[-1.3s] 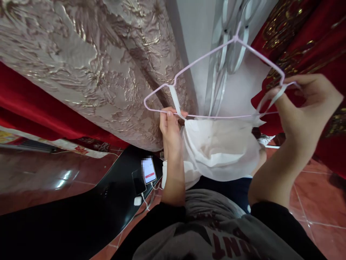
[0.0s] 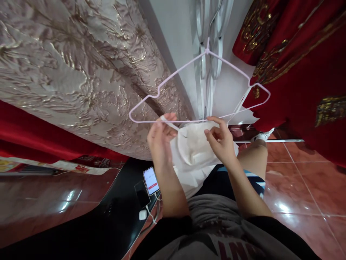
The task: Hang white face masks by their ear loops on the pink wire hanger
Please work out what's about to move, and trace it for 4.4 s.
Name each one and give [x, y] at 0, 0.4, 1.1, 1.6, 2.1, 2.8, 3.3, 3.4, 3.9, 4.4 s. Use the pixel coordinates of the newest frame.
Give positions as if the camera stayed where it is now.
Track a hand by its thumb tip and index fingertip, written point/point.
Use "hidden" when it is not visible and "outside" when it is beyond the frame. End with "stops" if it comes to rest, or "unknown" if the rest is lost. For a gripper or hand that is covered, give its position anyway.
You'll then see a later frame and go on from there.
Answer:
pink wire hanger: [204, 87] [202, 88] [202, 89] [204, 88] [212, 87] [218, 88] [218, 87] [213, 87] stops
white face mask with loops: [197, 147] [208, 149] [204, 152] [216, 145] [199, 153] [200, 158] [205, 155] [210, 152] [209, 150] [205, 152]
left hand: [159, 119]/[163, 118] [163, 117]/[170, 123] [161, 118]/[167, 124] [163, 117]/[169, 124] [171, 126]/[167, 119] [161, 98]/[163, 113] [158, 116]/[162, 120] [154, 113]/[157, 118] [158, 110]/[153, 116] [163, 114]/[157, 116]
right hand: [206, 131]/[206, 120] [244, 120]/[241, 115] [234, 124]/[231, 124] [288, 107]/[339, 86] [218, 127]/[215, 121] [216, 131]/[220, 121] [236, 127]/[246, 116] [262, 119]/[278, 110] [254, 97]/[261, 88] [209, 129]/[205, 118]

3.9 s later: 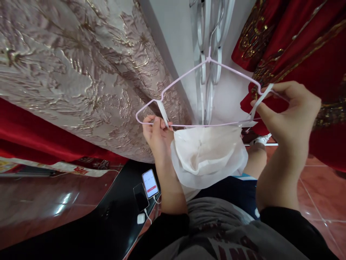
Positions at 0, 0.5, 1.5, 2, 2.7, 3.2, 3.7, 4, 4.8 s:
white face mask with loops: [209, 152] [205, 155] [193, 150] [207, 152] [206, 155] [213, 147] [198, 155] [188, 155] [199, 156]
left hand: [160, 113]/[154, 119] [164, 117]/[158, 118] [151, 123]/[153, 119] [157, 122]/[165, 132] [158, 122]/[164, 131] [159, 113]/[162, 125] [160, 129]/[165, 121] [134, 130]/[124, 119] [161, 107]/[160, 105]
right hand: [252, 102]/[258, 93] [209, 132]/[205, 122] [207, 134]/[202, 122] [232, 129]/[233, 123] [229, 129]/[236, 132] [288, 85]/[305, 69] [209, 127]/[212, 120] [216, 128]/[219, 119] [216, 130]/[219, 121]

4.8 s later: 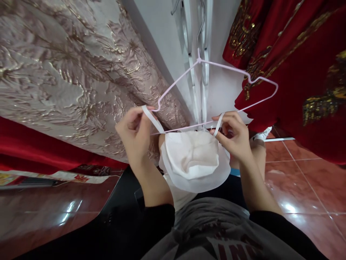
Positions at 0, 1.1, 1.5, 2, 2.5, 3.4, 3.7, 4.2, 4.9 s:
pink wire hanger: [204, 93] [200, 93] [201, 92] [204, 90] [191, 92] [197, 94] [197, 94] [206, 92] [206, 93]
white face mask with loops: [194, 157] [208, 149] [199, 153] [201, 154] [188, 153] [206, 149] [218, 151] [191, 153] [200, 158]
left hand: [152, 112]/[151, 110] [149, 123]/[153, 129] [152, 124]/[156, 129] [166, 135]/[174, 130] [149, 125]/[154, 123] [168, 124]/[174, 130] [169, 125]/[176, 130] [148, 134]/[143, 129] [153, 105]/[157, 113]
right hand: [209, 131]/[212, 121] [243, 99]/[250, 91] [219, 123]/[221, 111] [204, 132]/[205, 117] [198, 140]/[195, 119] [256, 83]/[258, 74] [306, 105]/[292, 104] [222, 121]/[223, 110] [220, 124]/[222, 114]

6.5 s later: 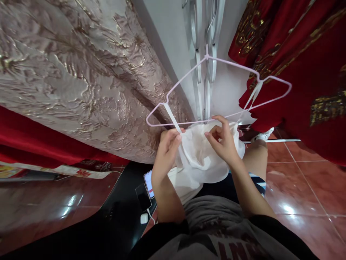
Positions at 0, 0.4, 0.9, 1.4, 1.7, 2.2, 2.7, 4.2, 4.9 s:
pink wire hanger: [212, 90] [213, 91] [204, 91] [205, 92] [207, 92] [210, 91] [214, 91] stops
white face mask with loops: [203, 150] [194, 149] [207, 151] [210, 153] [215, 146] [218, 153] [194, 154] [211, 154] [207, 153]
left hand: [180, 134]/[183, 133] [135, 123]/[132, 114] [165, 123]/[174, 129] [163, 122]/[172, 128] [164, 122]/[173, 128] [169, 122]/[178, 127] [146, 135]/[140, 132] [155, 121]/[163, 132] [156, 119]/[165, 132]
right hand: [206, 134]/[211, 119] [212, 134]/[214, 120] [237, 126]/[252, 108] [254, 109]/[255, 104] [279, 103]/[305, 86] [268, 123]/[285, 108] [224, 124]/[222, 123] [259, 93]/[274, 91] [224, 131]/[221, 115]

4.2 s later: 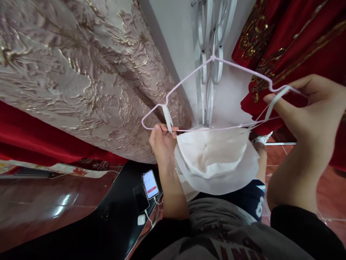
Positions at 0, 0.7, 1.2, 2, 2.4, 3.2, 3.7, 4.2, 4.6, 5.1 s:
pink wire hanger: [217, 94] [216, 93] [213, 92] [206, 92] [205, 93] [208, 93] [211, 93] [213, 92] [215, 92] [218, 89]
white face mask with loops: [214, 155] [209, 154] [204, 158] [194, 152] [211, 155] [217, 147] [203, 155] [196, 157] [202, 158] [206, 154]
left hand: [158, 120]/[165, 132] [160, 119]/[167, 132] [152, 135]/[166, 139] [138, 133]/[146, 121] [155, 127]/[164, 132] [159, 127]/[166, 133] [160, 130]/[158, 126] [156, 109]/[136, 97] [167, 106]/[166, 93] [165, 120]/[169, 120]
right hand: [263, 95]/[278, 95] [228, 133]/[225, 117] [213, 140]/[215, 122] [207, 144]/[208, 123] [234, 132]/[245, 119] [270, 98]/[307, 71] [216, 131]/[214, 123] [218, 134]/[214, 123] [214, 137]/[213, 124] unknown

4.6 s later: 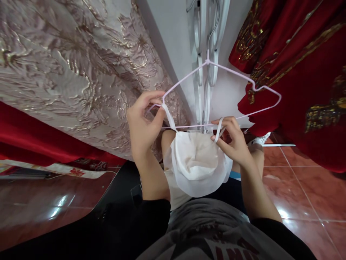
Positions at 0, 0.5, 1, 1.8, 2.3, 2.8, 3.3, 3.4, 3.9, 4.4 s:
pink wire hanger: [211, 94] [214, 91] [208, 93] [210, 94] [212, 92] [208, 92] [204, 93] stops
white face mask with loops: [198, 159] [203, 155] [215, 147] [206, 154] [205, 153] [191, 150] [206, 151] [207, 153] [204, 153] [210, 145]
left hand: [164, 107]/[163, 95] [161, 121]/[167, 121] [153, 119]/[157, 123] [157, 122]/[161, 125] [180, 130]/[179, 127] [116, 125]/[117, 114] [161, 125]/[171, 130] [161, 124]/[170, 130] stops

